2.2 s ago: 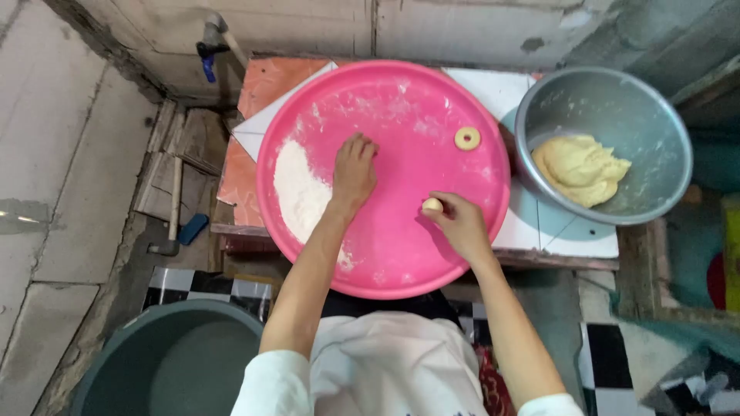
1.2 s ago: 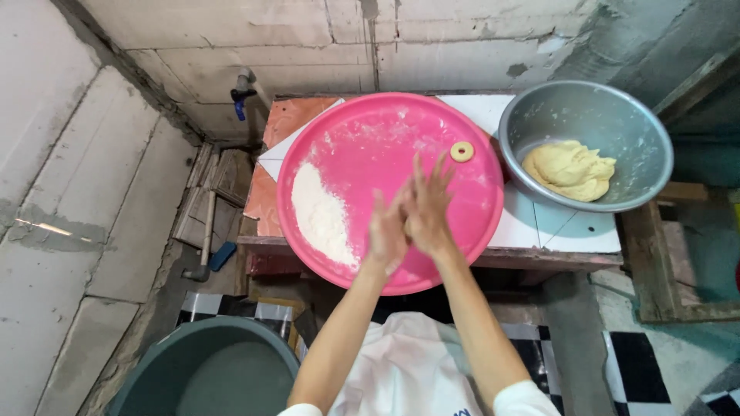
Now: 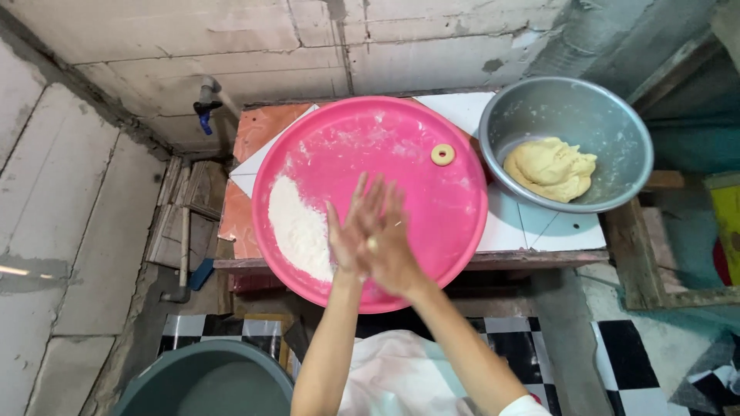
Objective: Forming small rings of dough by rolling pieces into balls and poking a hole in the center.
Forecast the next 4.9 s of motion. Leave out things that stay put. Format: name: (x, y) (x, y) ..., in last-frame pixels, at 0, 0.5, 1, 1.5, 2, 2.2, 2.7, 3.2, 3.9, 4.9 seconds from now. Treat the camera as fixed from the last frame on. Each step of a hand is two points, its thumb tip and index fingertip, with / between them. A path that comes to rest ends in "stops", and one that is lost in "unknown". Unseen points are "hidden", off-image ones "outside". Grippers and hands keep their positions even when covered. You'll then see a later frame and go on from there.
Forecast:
left hand: (346, 205)/(380, 191) (346, 196)/(384, 182) (387, 227)/(394, 202) (371, 218)/(375, 190) (387, 243)/(387, 202) (368, 213)/(380, 185) (334, 215)/(376, 192) (316, 213)/(362, 185) (367, 232)/(373, 188) (372, 230)/(371, 206)
right hand: (357, 242)/(362, 196) (349, 248)/(346, 203) (389, 205)/(397, 161) (378, 219)/(385, 173) (388, 219)/(399, 176) (382, 218)/(399, 172) (355, 228)/(366, 180) (349, 252)/(355, 199) (360, 243)/(376, 190) (366, 230)/(369, 187)

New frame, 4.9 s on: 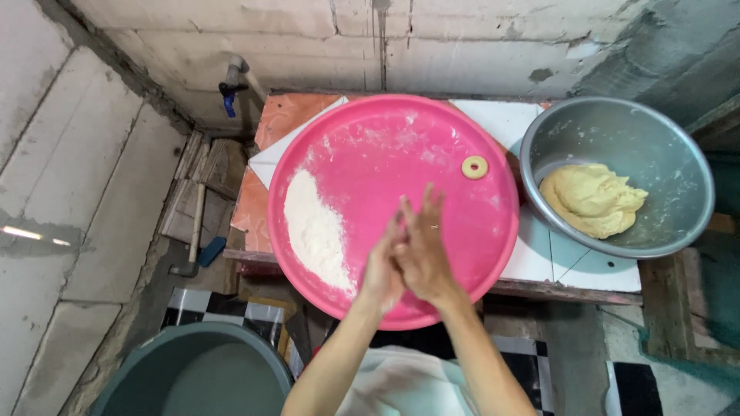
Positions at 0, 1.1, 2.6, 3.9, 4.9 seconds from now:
left hand: (399, 236)/(400, 208) (380, 226)/(397, 197) (401, 238)/(401, 185) (369, 230)/(414, 210) (364, 226)/(414, 207)
right hand: (396, 241)/(404, 192) (373, 234)/(407, 179) (409, 231)/(420, 178) (390, 253)/(403, 191) (385, 252)/(394, 195)

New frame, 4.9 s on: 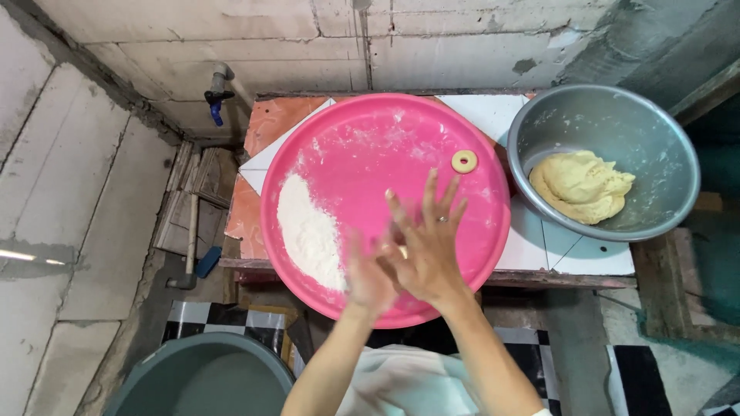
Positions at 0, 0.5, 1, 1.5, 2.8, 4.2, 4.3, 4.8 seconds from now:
small yellow dough ball: (402, 251) hidden hidden hidden (388, 266) (389, 256) stops
left hand: (351, 230)/(400, 210) (337, 236)/(366, 193) (375, 246)/(400, 225) (366, 243)/(375, 199) (377, 238)/(382, 193) (362, 228)/(371, 201) (363, 238)/(370, 188) (363, 239)/(394, 215)
right hand: (371, 255)/(377, 198) (375, 246)/(383, 192) (378, 250)/(385, 197) (391, 238)/(404, 185) (376, 261)/(403, 208) (391, 224)/(393, 181) (384, 246)/(397, 186) (355, 283)/(362, 228)

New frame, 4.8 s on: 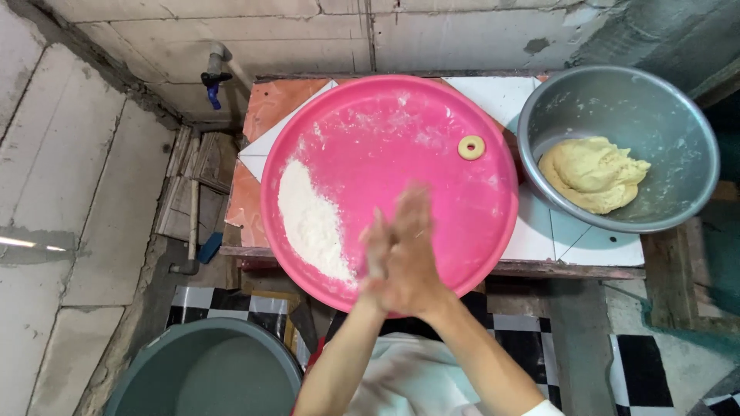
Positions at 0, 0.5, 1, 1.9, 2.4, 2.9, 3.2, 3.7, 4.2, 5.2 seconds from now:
small yellow dough ball: (404, 245) (406, 244) (409, 245) (415, 246) (413, 249) (411, 252) (385, 213) (394, 222) hidden hidden
left hand: (373, 227)/(405, 202) (360, 231)/(412, 222) (376, 242)/(393, 203) (400, 243)/(397, 187) (377, 222)/(407, 197) (403, 228)/(422, 204) (374, 187)/(382, 180) (382, 195)/(394, 176) (351, 217)/(399, 181) (368, 235)/(396, 199)
right hand: (365, 273)/(373, 218) (376, 247)/(396, 185) (381, 259)/(388, 205) (416, 242)/(421, 182) (370, 274)/(370, 231) (400, 219)/(420, 170) (390, 277)/(433, 209) (435, 228)/(449, 194) (383, 242)/(393, 195) (383, 246)/(394, 192)

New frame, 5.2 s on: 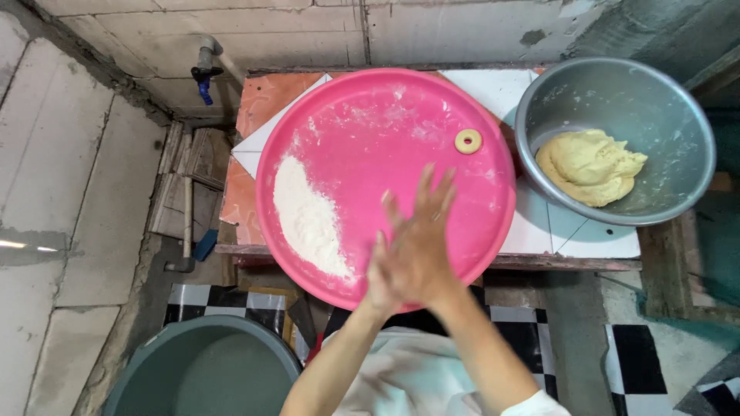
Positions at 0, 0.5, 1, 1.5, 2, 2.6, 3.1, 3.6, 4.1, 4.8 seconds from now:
small yellow dough ball: hidden (398, 253) (404, 246) (410, 239) (405, 245) (399, 252) (409, 258) (419, 264) (429, 270) (415, 269)
left hand: (363, 229)/(390, 193) (390, 233)/(393, 183) (408, 242)/(420, 219) (394, 240)/(399, 182) (373, 234)/(376, 186) (340, 214)/(383, 173) (375, 235)/(400, 168) (492, 302)/(478, 224) (476, 274)/(448, 200) (380, 231)/(425, 203)
right hand: (378, 241)/(388, 186) (386, 251)/(395, 194) (370, 267)/(369, 215) (395, 234)/(391, 188) (390, 244)/(396, 191) (369, 273)/(382, 207) (390, 296)/(389, 229) (467, 215)/(422, 183) (466, 224)/(425, 193) (391, 291)/(387, 233)

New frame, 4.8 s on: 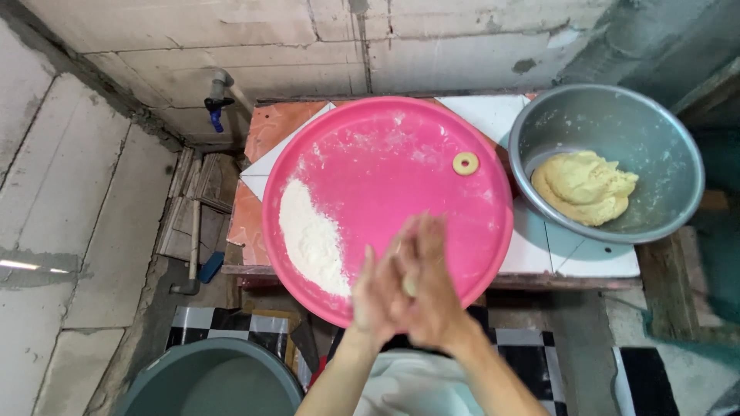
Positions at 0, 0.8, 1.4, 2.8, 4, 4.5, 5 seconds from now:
small yellow dough ball: (410, 284) (393, 295) (411, 288) hidden (392, 287) (399, 290) (405, 292)
left hand: (377, 248)/(420, 222) (382, 271)/(396, 221) (405, 270)/(422, 239) (405, 281)/(427, 255) (380, 274)/(393, 212) (396, 259)/(419, 231) (395, 280)/(414, 241)
right hand: (386, 306)/(383, 250) (393, 275)/(410, 223) (409, 276)/(403, 222) (381, 282)/(388, 236) (377, 301)/(375, 254) (385, 302)/(381, 256) (410, 278)/(404, 232)

